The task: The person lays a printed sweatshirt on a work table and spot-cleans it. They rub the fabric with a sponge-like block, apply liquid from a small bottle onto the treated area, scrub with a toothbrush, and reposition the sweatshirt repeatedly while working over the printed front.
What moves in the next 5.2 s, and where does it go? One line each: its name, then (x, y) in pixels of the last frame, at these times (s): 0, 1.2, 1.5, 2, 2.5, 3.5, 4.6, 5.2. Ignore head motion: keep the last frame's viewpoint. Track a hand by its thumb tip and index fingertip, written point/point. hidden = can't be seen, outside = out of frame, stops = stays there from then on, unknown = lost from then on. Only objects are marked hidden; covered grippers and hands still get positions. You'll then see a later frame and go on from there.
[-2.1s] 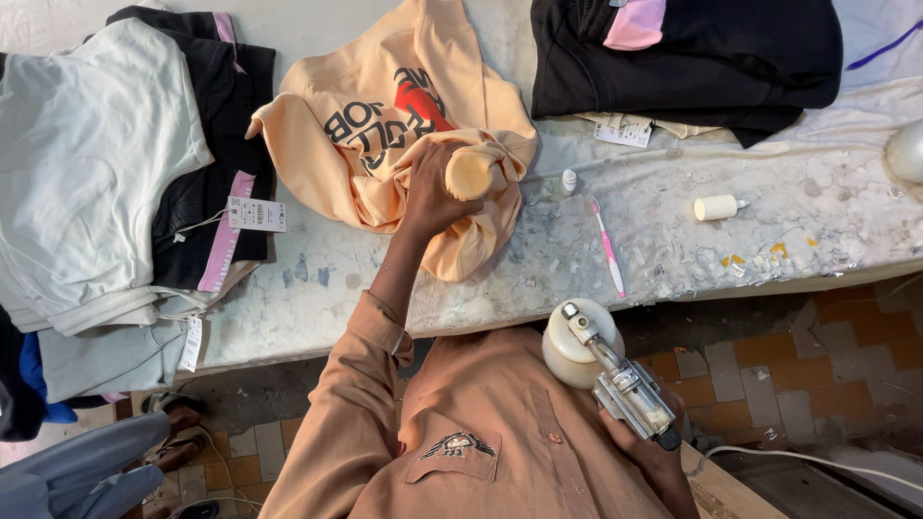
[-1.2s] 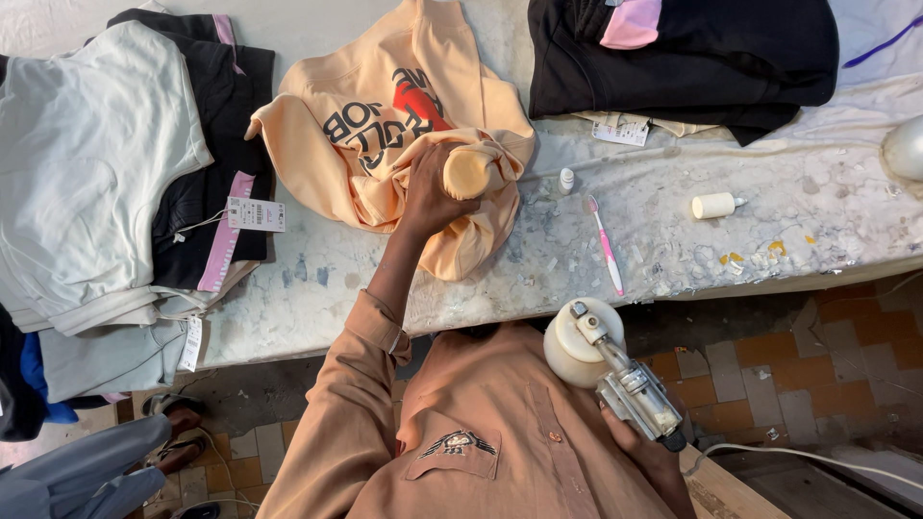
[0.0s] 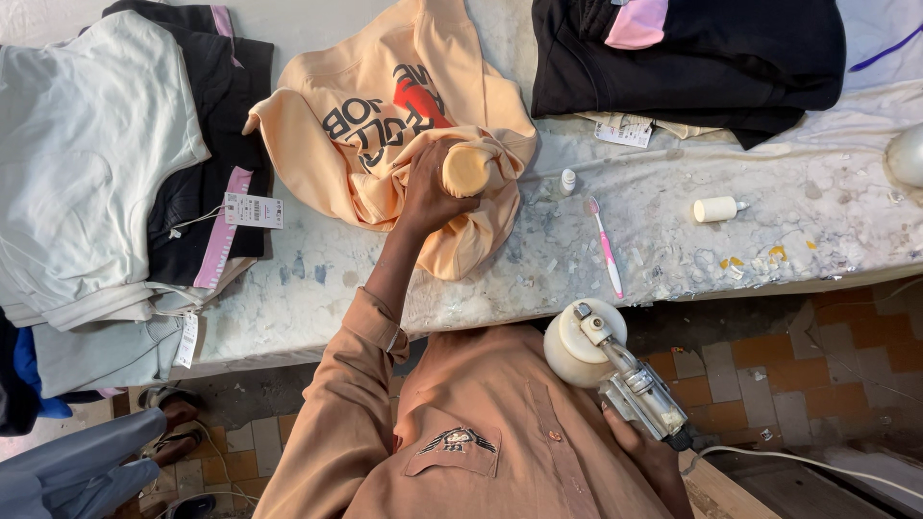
spot-cleaning spray gun: (611, 368) (605, 370) (605, 367) (605, 361) (609, 352) (676, 229) (686, 202) (674, 196)
left hand: (475, 203)/(465, 147) (474, 202)/(465, 148) (472, 206)/(454, 149) (473, 203)/(460, 146) (476, 200)/(468, 147) (483, 211)/(458, 154) (462, 210)/(442, 198) (462, 202)/(456, 190)
right hand: (601, 411)/(609, 392) (600, 405)/(611, 387) (593, 405)/(607, 386) (598, 398)/(606, 376) (606, 387)/(610, 371) (652, 259)/(675, 249) (657, 260)/(698, 262) (482, 189)/(485, 154)

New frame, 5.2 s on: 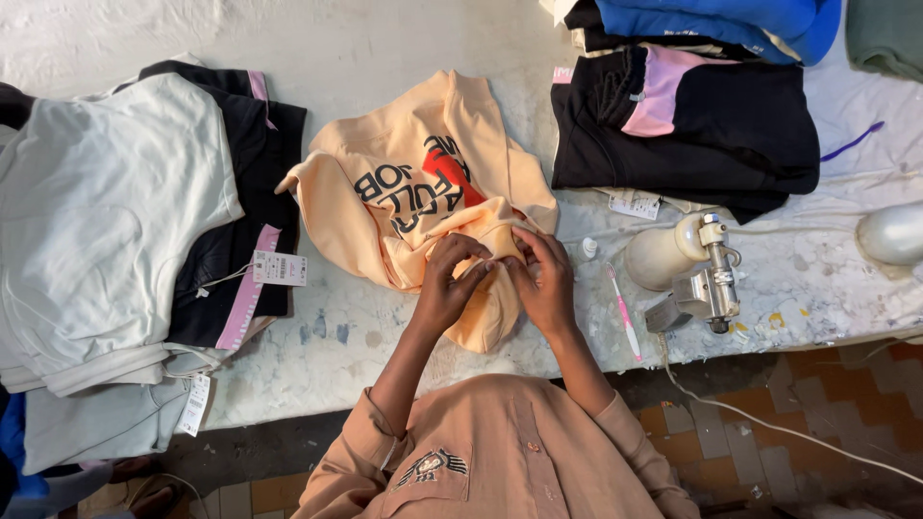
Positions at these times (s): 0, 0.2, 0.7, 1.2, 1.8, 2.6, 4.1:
left hand: (493, 268)/(487, 256) (508, 286)/(487, 235) (532, 285)/(534, 252) (517, 288)/(539, 262) (518, 287)/(537, 263) (506, 279)/(517, 253) (471, 235)/(448, 200)
right hand: (512, 257)/(517, 225) (522, 262)/(524, 246) (533, 276)/(551, 270) (537, 282)/(548, 277) (518, 287)/(543, 283) (593, 395)/(585, 398) (512, 275)/(524, 254)

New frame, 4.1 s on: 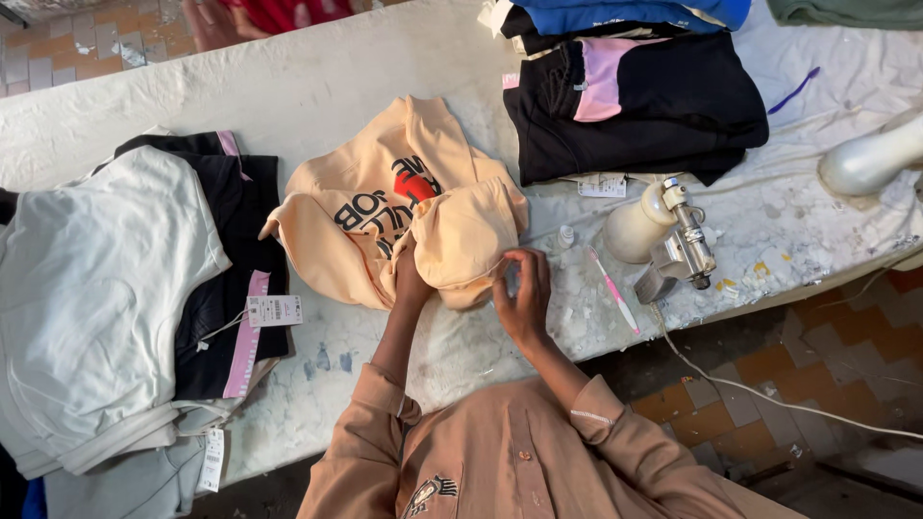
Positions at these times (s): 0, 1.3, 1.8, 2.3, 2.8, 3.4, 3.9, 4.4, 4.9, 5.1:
peach printed hooded sweatshirt: (407, 209) (412, 221) (414, 234) (426, 241) (421, 284) (346, 173) outside (436, 141) (440, 179) (416, 213)
left hand: (452, 246)/(425, 217) (438, 252)/(446, 230) (436, 369)/(449, 333) (384, 326)/(378, 314) (342, 428)/(342, 400) (146, 145)/(149, 137) unknown
right hand: (497, 274)/(504, 253) (573, 300)/(625, 297) (616, 318)/(655, 318) (534, 262)/(550, 248) (570, 315)/(567, 320) (473, 47)/outside outside (490, 229)/(533, 199) (519, 299)/(526, 253) (509, 353)/(512, 308)

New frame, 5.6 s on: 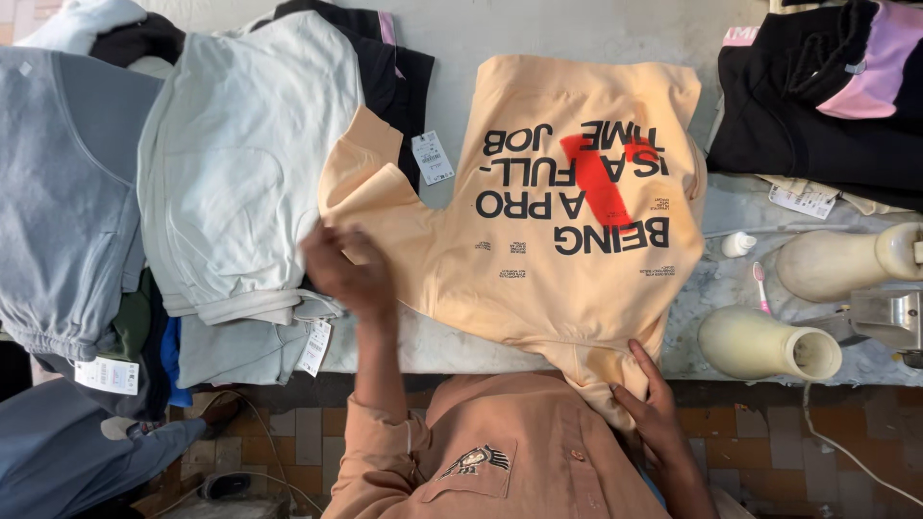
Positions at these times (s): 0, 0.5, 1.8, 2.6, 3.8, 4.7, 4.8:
peach printed hooded sweatshirt: (562, 209) (560, 211) (565, 198) (549, 189) (566, 150) (548, 171) (542, 172)
left hand: (361, 227)/(339, 218) (477, 232)/(466, 208) (508, 283)/(511, 266) (521, 90)/(490, 31) (512, 202)/(528, 194) (454, 154)/(490, 134) (457, 155)/(492, 134)
right hand: (613, 388)/(628, 342) (612, 386)/(629, 344) (812, 289)/(742, 229) (573, 258)/(586, 242) (575, 208)/(621, 181) (586, 282)/(589, 269) (584, 305)/(583, 290)

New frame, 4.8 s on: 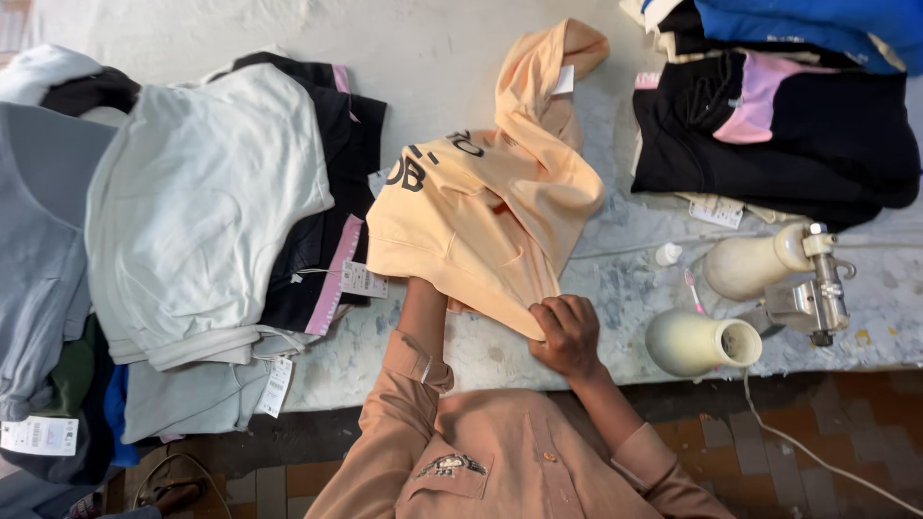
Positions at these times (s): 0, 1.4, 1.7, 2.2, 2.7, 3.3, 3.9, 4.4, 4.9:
peach printed hooded sweatshirt: (490, 202) (554, 231) (576, 183) (587, 208) (573, 272) (557, 279) (557, 289) (556, 286) (562, 277)
open cream plastic jar: (699, 343) (705, 343) (677, 348) (606, 351) hidden hidden hidden hidden hidden
left hand: (411, 191)/(443, 172) (564, 221)/(589, 183) (617, 173)/(626, 145) (654, 204)/(651, 153) (556, 354)/(531, 297) (566, 390)/(525, 330) (579, 409)/(525, 332) (514, 429)/(511, 410) (626, 336)/(606, 305)
right hand: (539, 322)/(537, 308) (673, 326)/(747, 319) (640, 341)/(707, 314) (617, 330)/(677, 279) (653, 382)/(663, 380) (634, 399)/(620, 383) (631, 417)/(620, 389) (614, 375)/(628, 364) (615, 379)/(626, 368)

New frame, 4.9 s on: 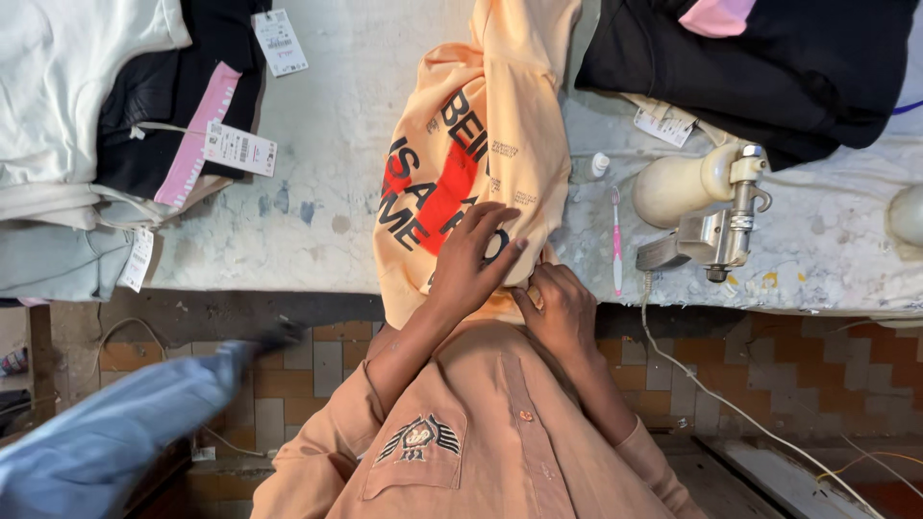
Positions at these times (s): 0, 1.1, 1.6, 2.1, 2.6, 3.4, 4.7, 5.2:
peach printed hooded sweatshirt: (476, 173) (481, 166) (477, 169) (464, 161) (457, 148) (445, 154) (470, 154) (469, 151)
small white dropper bottle: (598, 166) (598, 166) (598, 166) (598, 166) (573, 180) (512, 204) (565, 163) (565, 163)
left hand: (526, 245)/(516, 211) (531, 301)/(523, 219) (530, 291)/(513, 224) (503, 256)/(489, 200) (499, 241)/(479, 185) (499, 237)/(472, 180) (488, 234)/(468, 185) (484, 236)/(464, 183)
right hand: (518, 291)/(530, 281) (516, 294)/(528, 283) (520, 295)/(529, 276) (581, 189)/(616, 171) (566, 186)/(571, 166) (512, 215)/(509, 190) (739, 201)/(764, 218) (801, 243)/(829, 236)

